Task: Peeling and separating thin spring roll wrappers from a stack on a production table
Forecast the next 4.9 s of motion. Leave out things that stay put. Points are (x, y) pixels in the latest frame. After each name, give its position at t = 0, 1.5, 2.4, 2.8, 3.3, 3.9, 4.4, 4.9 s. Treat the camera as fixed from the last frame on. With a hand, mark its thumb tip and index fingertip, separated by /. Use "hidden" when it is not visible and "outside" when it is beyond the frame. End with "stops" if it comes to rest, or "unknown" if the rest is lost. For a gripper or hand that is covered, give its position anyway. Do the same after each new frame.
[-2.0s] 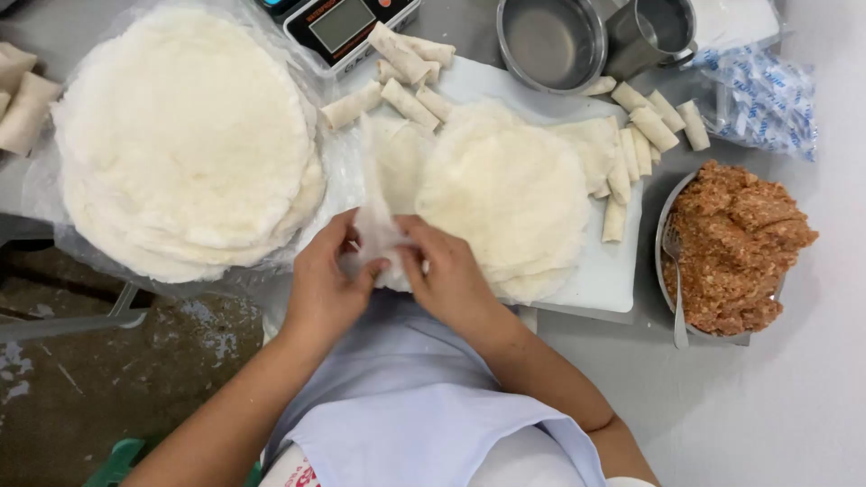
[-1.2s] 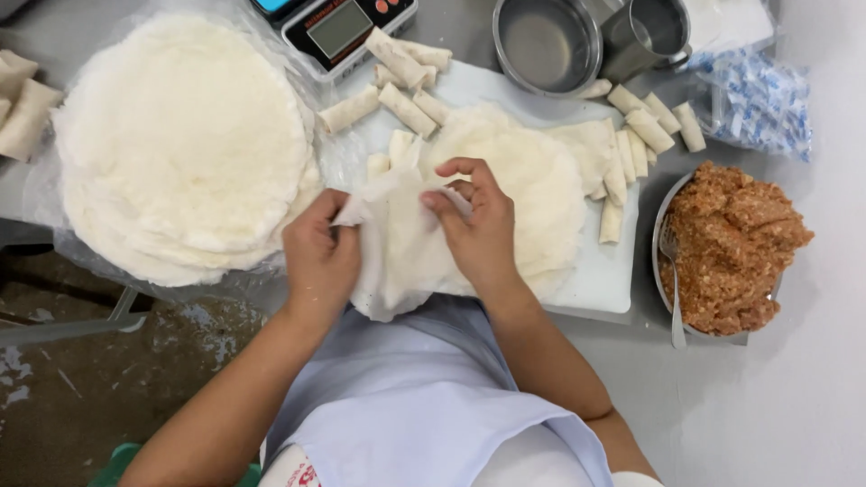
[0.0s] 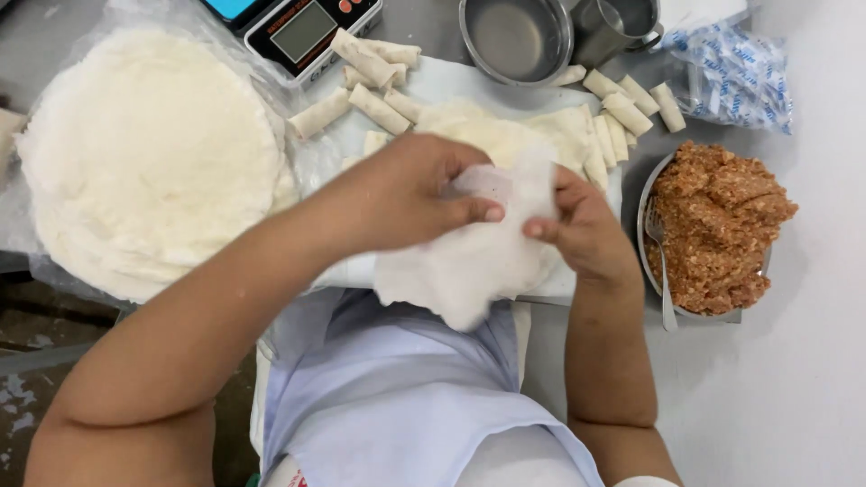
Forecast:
thin bunch of spring roll wrappers: hidden (405, 180) (403, 183) (402, 183) (402, 197) (376, 177) (384, 173) (366, 180)
thin round spring roll wrapper: (467, 246) hidden (501, 195) (501, 195) hidden hidden hidden hidden
thin round spring roll wrapper: hidden hidden hidden (354, 176) (429, 154) (607, 181) (488, 188) (488, 188)
thin round spring roll wrapper: hidden hidden hidden hidden hidden hidden (342, 170) (356, 158)
left hand: (501, 215)/(475, 215) (342, 243)/(331, 211) (351, 221)/(348, 207) (373, 235)/(347, 203) (344, 213)/(340, 184) (320, 189)/(305, 150) (359, 219)/(348, 192) (322, 199)/(327, 178)
right hand: (525, 231)/(515, 173) (467, 173)/(514, 108) (367, 220)/(367, 219) (379, 229)/(385, 225) (451, 196)/(476, 146) (630, 180)/(621, 131) (353, 239)/(381, 190) (408, 216)/(416, 183)

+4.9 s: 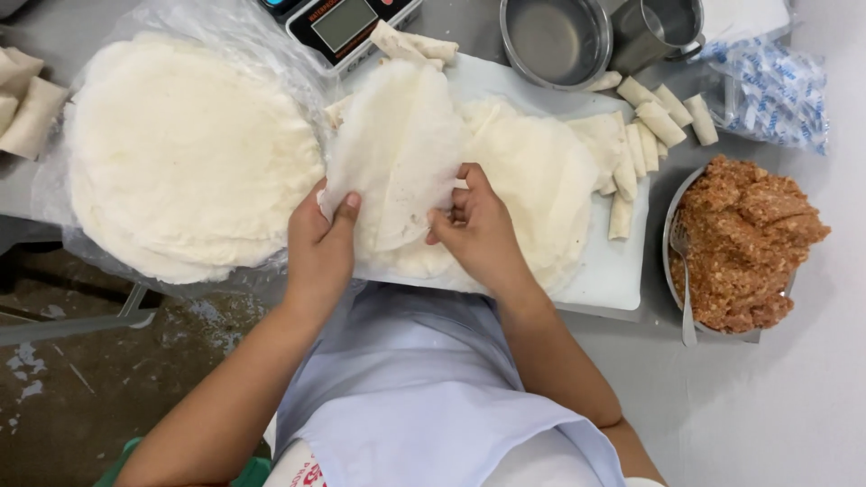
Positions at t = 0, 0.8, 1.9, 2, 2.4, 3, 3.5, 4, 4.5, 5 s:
thin bunch of spring roll wrappers: (395, 176) (409, 193) (385, 169) (399, 179) (413, 186) (393, 172) (396, 165) (403, 195) (420, 193) (395, 190)
thin round spring roll wrapper: (403, 156) (585, 229) (524, 194) (524, 194) (524, 194) hidden hidden hidden hidden hidden
thin round spring roll wrapper: hidden hidden (398, 169) (412, 166) (474, 153) (603, 180) (516, 184) (516, 184) hidden hidden
thin round spring roll wrapper: hidden hidden hidden hidden hidden hidden hidden (423, 175) (617, 212) (549, 176)
left hand: (352, 193)/(357, 171) (341, 194)/(339, 179) (342, 196)/(344, 169) (357, 206)/(362, 178) (394, 200)/(403, 189) (328, 189)/(324, 166) (369, 211)/(361, 196) (385, 212)/(382, 181) (349, 191)/(362, 197) (312, 218)/(324, 196)
right hand: (433, 214)/(444, 181) (627, 195)/(640, 193) (429, 184)/(441, 161) (404, 187)/(430, 152) (447, 155)/(461, 130) (652, 181)/(639, 125) (388, 213)/(400, 201) (436, 177)/(447, 152) (663, 195)/(678, 199) (589, 172)/(635, 134)

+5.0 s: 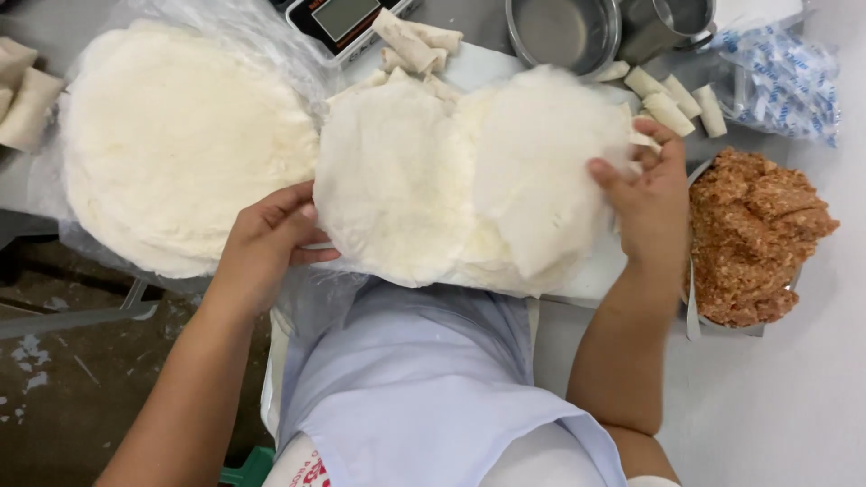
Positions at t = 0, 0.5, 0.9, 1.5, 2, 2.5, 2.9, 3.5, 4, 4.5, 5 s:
thin bunch of spring roll wrappers: (395, 183) (388, 180) (386, 192) (390, 218) (390, 190) (374, 172) (378, 169) (391, 192) (253, 165) (194, 151) hidden
thin round spring roll wrapper: (552, 169) (526, 171) (526, 171) (526, 171) hidden hidden hidden hidden hidden hidden hidden
thin round spring roll wrapper: hidden hidden hidden (416, 208) (505, 199) (616, 179) (529, 169) (529, 169) hidden hidden hidden
thin round spring roll wrapper: hidden hidden hidden hidden hidden hidden hidden (417, 196) (503, 191) (491, 233) (517, 177)
left hand: (312, 211)/(323, 190) (338, 211)/(336, 186) (346, 221)/(344, 212) (349, 224)/(350, 198) (340, 170)/(351, 208) (287, 173)/(309, 158) (336, 211)/(315, 177) (368, 217)/(355, 196) (142, 125)/(119, 194) (281, 212)/(275, 155) (212, 208)/(210, 198)
right hand: (593, 164)/(640, 125) (388, 200)/(391, 197) (388, 216)/(389, 213) (431, 229)/(420, 182) (534, 180)/(545, 181) (689, 181)/(685, 166) (450, 190)/(464, 175) (396, 214)/(408, 148) (576, 129)/(593, 165) (539, 189)/(559, 128) (282, 249)/(258, 195)

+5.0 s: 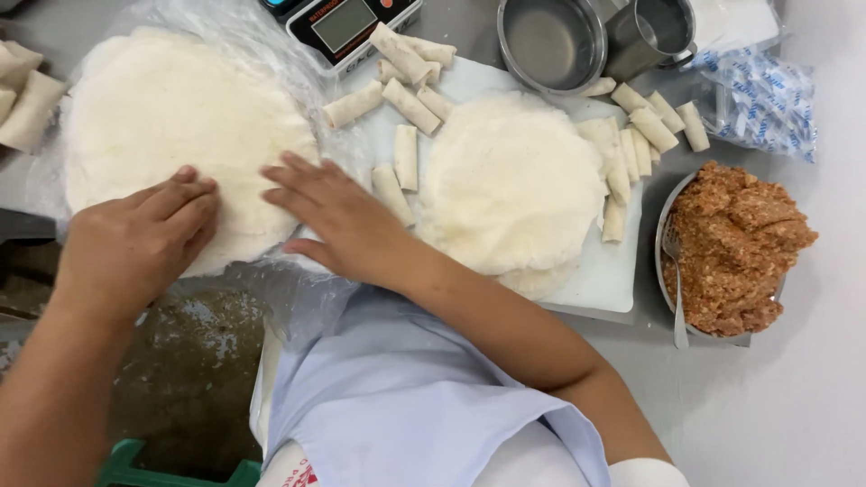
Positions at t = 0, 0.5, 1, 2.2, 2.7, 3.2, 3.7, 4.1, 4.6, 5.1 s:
thick bunch of spring roll wrappers: (189, 146) (180, 142) (172, 113) (315, 159) (315, 158) (317, 168) (331, 194) (334, 208) (416, 220) (348, 175)
thin round spring roll wrapper: hidden hidden hidden hidden hidden hidden (328, 145) (362, 139) (573, 199) (525, 186)
left hand: (214, 208)/(213, 198) (95, 229)/(89, 236) (253, 229)/(229, 185) (285, 237)/(263, 207) (294, 263)/(267, 219) (314, 272)/(264, 204) (309, 261)/(277, 196) (291, 210)/(280, 161) (363, 193)/(367, 166) (281, 228)/(276, 195)
right hand: (281, 250)/(261, 196) (236, 153)/(250, 159) (237, 105)/(231, 99) (310, 248)/(310, 235) (301, 289)/(310, 250) (324, 239)/(322, 234) (343, 164)/(351, 142) (359, 182)/(388, 118) (587, 179)/(614, 166) (583, 150)/(662, 126)

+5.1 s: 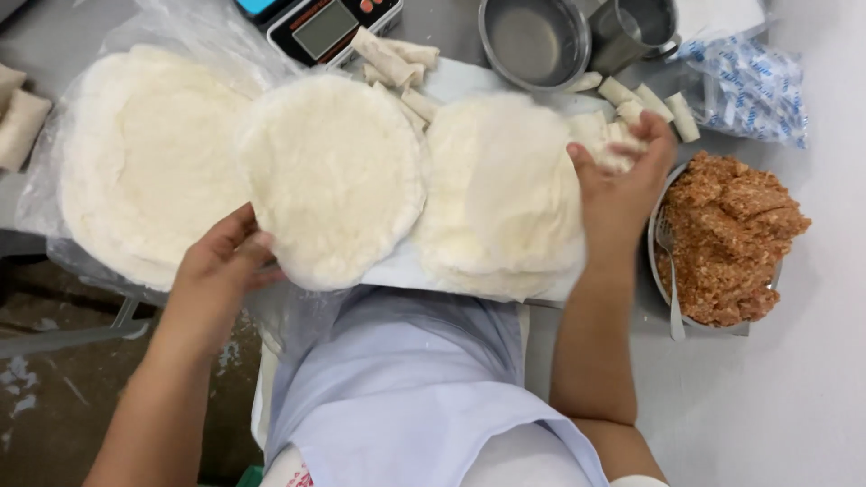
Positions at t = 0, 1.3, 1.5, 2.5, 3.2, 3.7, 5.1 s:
thick bunch of spring roll wrappers: (334, 180) (360, 218) (382, 225) (320, 162) (334, 260) (320, 170) (332, 220)
thin round spring roll wrapper: hidden (391, 163) (462, 155) (499, 198) (499, 198) hidden hidden
thin round spring roll wrapper: hidden hidden hidden hidden (568, 95) (493, 186) (493, 186)
left hand: (267, 236)/(263, 203) (326, 228)/(337, 186) (327, 213)/(331, 182) (287, 222)/(307, 242) (212, 262)/(211, 254) (257, 253)/(255, 226) (313, 230)/(309, 207)
right hand: (567, 144)/(644, 118) (369, 202)/(398, 162) (465, 148)/(487, 145) (324, 209)/(330, 214) (610, 83)/(624, 72) (556, 148)/(609, 116) (317, 255)/(335, 185)

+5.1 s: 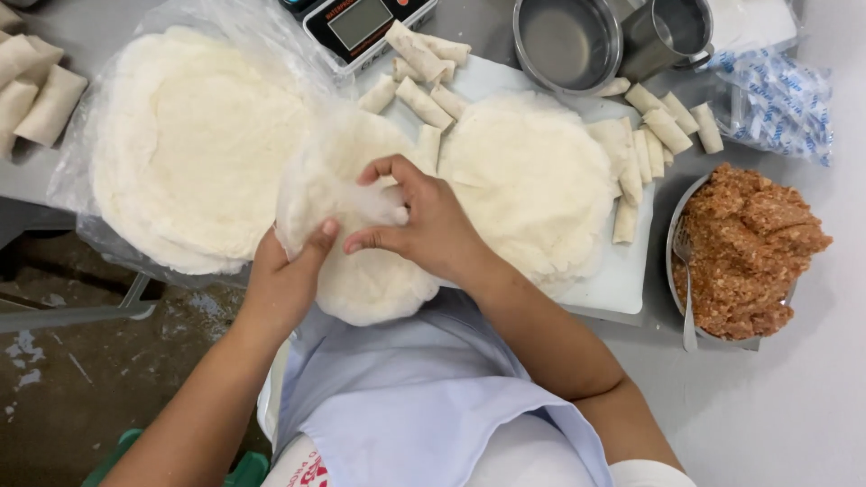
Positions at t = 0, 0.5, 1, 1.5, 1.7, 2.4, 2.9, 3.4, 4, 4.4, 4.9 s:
thick bunch of spring roll wrappers: (359, 216) (451, 245) (357, 163) (359, 152) (358, 150) (359, 158) (371, 178) (371, 199) (366, 164) (349, 171) (354, 184)
thin round spring roll wrapper: (355, 183) (528, 166) (530, 191) (530, 191) (530, 191) (530, 191) (530, 191) (530, 191) (530, 191) hidden hidden
thin round spring roll wrapper: hidden hidden hidden hidden hidden hidden (373, 157) (371, 148) (697, 146) (519, 187) (519, 187)
left hand: (339, 225)/(335, 202) (408, 212)/(424, 208) (275, 187)/(294, 161) (343, 249)/(319, 208) (344, 248)/(315, 210) (342, 247)/(320, 212) (341, 255)/(327, 208) (319, 222)/(325, 197) (301, 149)/(308, 156) (331, 249)/(305, 209) (351, 262)/(326, 229)
right hand: (344, 251)/(365, 182) (547, 174)/(566, 171) (623, 147)/(670, 120) (353, 244)/(355, 236) (346, 252)/(346, 243) (371, 223)/(371, 226) (387, 188)/(389, 189) (376, 173)/(380, 168) (725, 138)/(729, 121) (535, 157)/(577, 130) (389, 196)/(383, 202)

